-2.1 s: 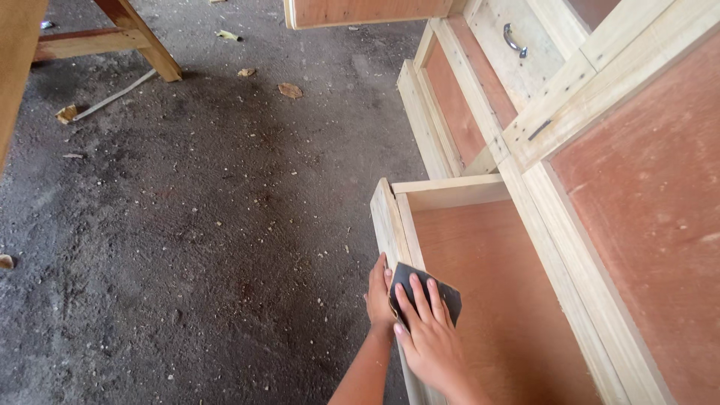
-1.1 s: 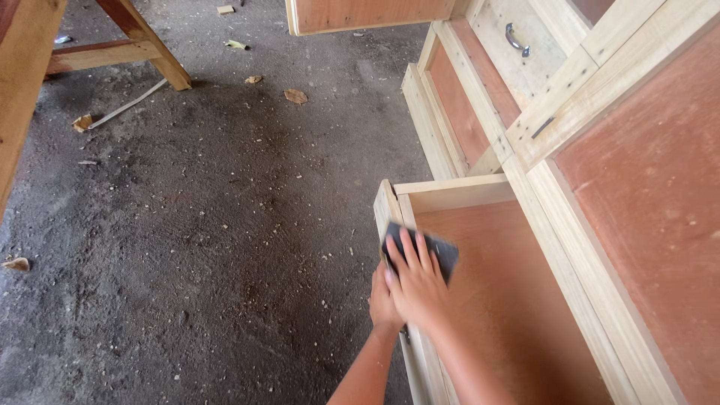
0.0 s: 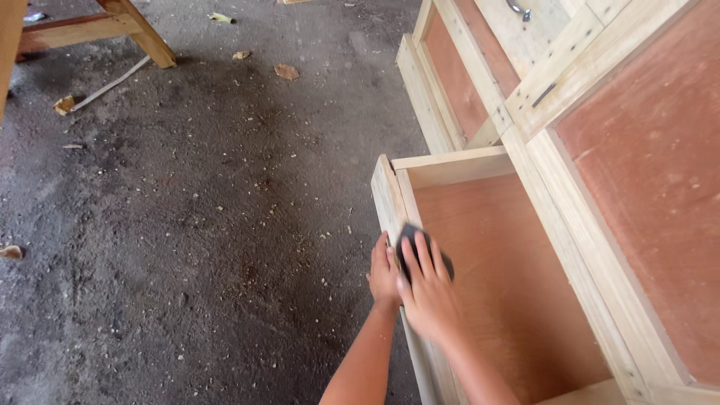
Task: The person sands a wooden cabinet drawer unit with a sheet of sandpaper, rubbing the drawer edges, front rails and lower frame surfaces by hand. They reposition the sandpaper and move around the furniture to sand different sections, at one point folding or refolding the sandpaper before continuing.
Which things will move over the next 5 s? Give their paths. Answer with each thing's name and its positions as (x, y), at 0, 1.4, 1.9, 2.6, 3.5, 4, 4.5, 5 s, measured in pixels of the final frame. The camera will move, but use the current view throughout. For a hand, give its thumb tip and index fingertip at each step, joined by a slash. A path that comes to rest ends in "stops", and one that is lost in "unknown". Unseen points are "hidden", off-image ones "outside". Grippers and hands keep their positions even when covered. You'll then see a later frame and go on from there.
dark gray sandpaper sheet: (423, 254) (409, 198) (407, 192) (424, 249) (406, 197) (417, 212) (388, 192) (392, 214)
left hand: (390, 250)/(385, 234) (390, 249)/(385, 232) (390, 250)/(386, 234) (400, 251)/(386, 235) (392, 247)/(387, 235) (399, 244)/(390, 232) (369, 185)/(351, 170) (400, 229)/(391, 214)
right hand: (399, 278)/(407, 243) (384, 222)/(389, 188) (383, 208)/(395, 177) (396, 273)/(408, 232) (382, 216)/(397, 183) (391, 233)/(402, 198) (406, 174)/(397, 170) (410, 185)/(409, 192)

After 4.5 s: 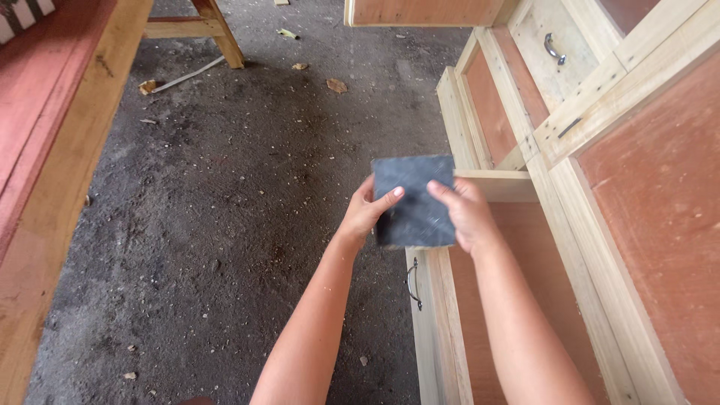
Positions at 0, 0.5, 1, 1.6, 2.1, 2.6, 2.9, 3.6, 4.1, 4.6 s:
dark gray sandpaper sheet: (414, 201) (413, 225) (412, 218) (417, 228) (413, 225) (405, 215) (399, 198) (395, 240) (398, 246) (411, 255)
left hand: (397, 192)/(382, 178) (420, 239)/(413, 225) (415, 230)/(412, 213) (421, 246)/(419, 228) (415, 240)/(412, 223) (407, 225)/(417, 225) (402, 202)/(414, 211) (396, 245)/(407, 255) (398, 253)/(412, 263) (411, 270)/(407, 251)
right hand: (434, 186)/(426, 182) (434, 201)/(432, 209) (437, 217)/(434, 223) (439, 220)/(437, 228) (436, 220)/(434, 227) stops

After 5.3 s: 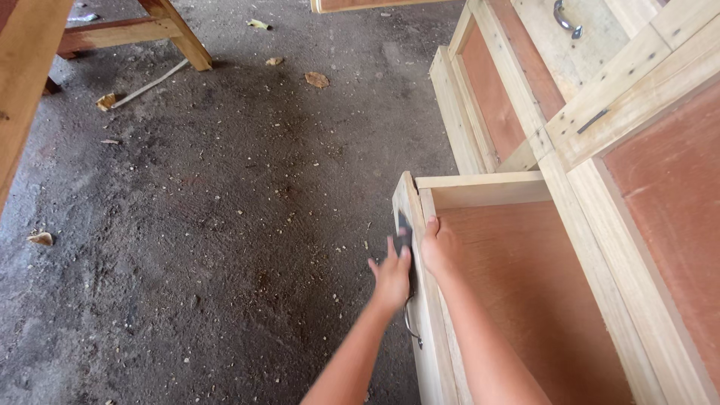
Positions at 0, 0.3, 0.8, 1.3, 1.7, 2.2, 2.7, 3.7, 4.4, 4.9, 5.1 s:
dark gray sandpaper sheet: (403, 237) (411, 288) (418, 268) (413, 233) (402, 197) (400, 192) (395, 198) (398, 215) (405, 202) (399, 214) (395, 195)
left hand: (406, 249)/(401, 234) (418, 310)/(412, 282) (421, 294)/(415, 265) (415, 255)/(413, 232) (405, 215)/(410, 208) (403, 209)/(400, 193) (398, 211)/(406, 210) (401, 232)/(394, 219) (411, 224)/(405, 205) (402, 228)/(410, 226) (397, 201)/(410, 207)

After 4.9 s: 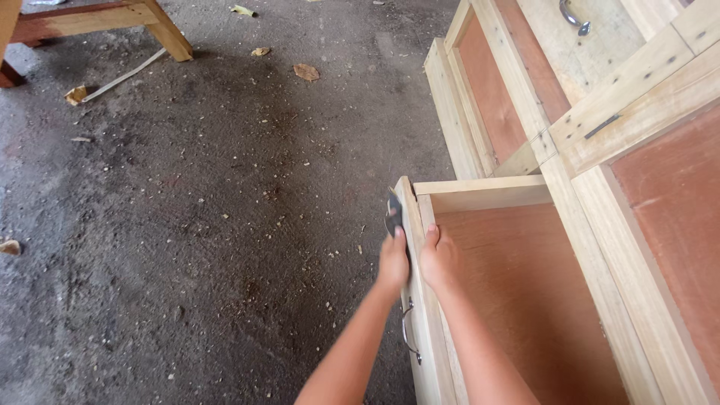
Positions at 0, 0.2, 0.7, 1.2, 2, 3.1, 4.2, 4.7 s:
dark gray sandpaper sheet: (394, 214) (389, 193) (386, 216) (387, 229) (400, 354) (430, 314) (408, 289) (394, 275)
left hand: (397, 229)/(404, 225) (391, 200)/(405, 206) (388, 222)/(401, 227) (389, 237)/(403, 244) (399, 347)/(417, 335) (448, 346)/(437, 307) (427, 307)/(418, 279) (413, 287)/(413, 267)
right hand: (433, 226)/(431, 229) (435, 225)/(431, 230) (434, 224)/(431, 228) (433, 224)/(430, 230) (436, 220)/(433, 225) (447, 237)/(443, 240) (447, 287)/(440, 293) (445, 291)/(436, 297)

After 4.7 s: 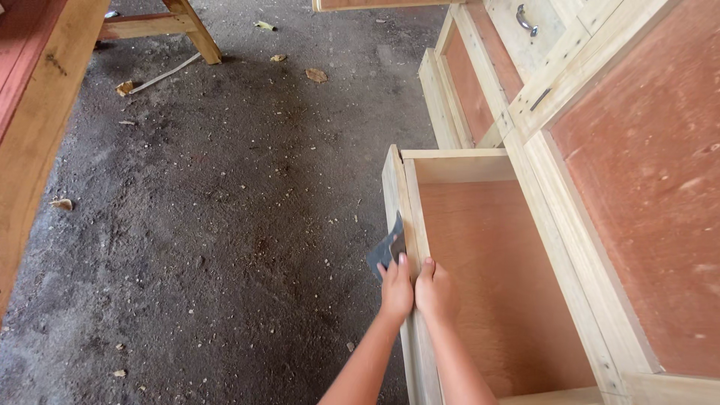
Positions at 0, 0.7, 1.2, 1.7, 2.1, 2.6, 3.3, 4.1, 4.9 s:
dark gray sandpaper sheet: (386, 247) (395, 288) (393, 279) (399, 279) (409, 295) (407, 278) (399, 290) (402, 305) (407, 286)
left hand: (402, 257)/(404, 243) (406, 304)/(405, 280) (405, 292)/(402, 268) (414, 297)/(409, 272) (425, 312)/(416, 284) (421, 296)/(415, 270) (406, 287)/(419, 291) (409, 317)/(412, 306) (413, 286)/(415, 282)
right hand: (430, 259)/(424, 269) (430, 257)/(424, 267) (427, 256)/(423, 265) (434, 256)/(430, 263) (438, 255)/(436, 261) (437, 254)/(435, 263) (446, 252)/(441, 270) (435, 256)/(433, 264) (432, 256)/(432, 265)

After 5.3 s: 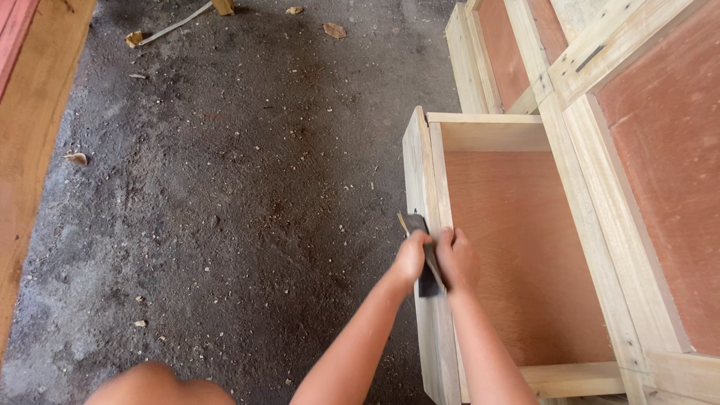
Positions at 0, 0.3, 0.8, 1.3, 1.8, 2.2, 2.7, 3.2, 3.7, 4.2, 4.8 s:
dark gray sandpaper sheet: (423, 252) (424, 257) (422, 246) (417, 250) (422, 253) (418, 240) (424, 243) (418, 254) (420, 255) (420, 248) (417, 271)
left hand: (424, 236)/(434, 246) (426, 231)/(438, 242) (422, 223)/(433, 238) (421, 224)/(433, 237) (425, 224)/(435, 236) (418, 210)/(429, 225) (422, 213)/(430, 226) (420, 236)/(430, 247) (423, 235)/(432, 245) (423, 232)/(435, 245) (424, 270)/(441, 280)
right hand: (447, 228)/(446, 237) (445, 228)/(444, 240) (443, 227)/(441, 242) (440, 228)/(439, 241) (440, 227)/(441, 240) (440, 226)/(440, 239) (440, 227)/(440, 238) (443, 226)/(443, 235) (443, 226)/(443, 235) (444, 228)/(445, 238) (459, 225)/(463, 226)

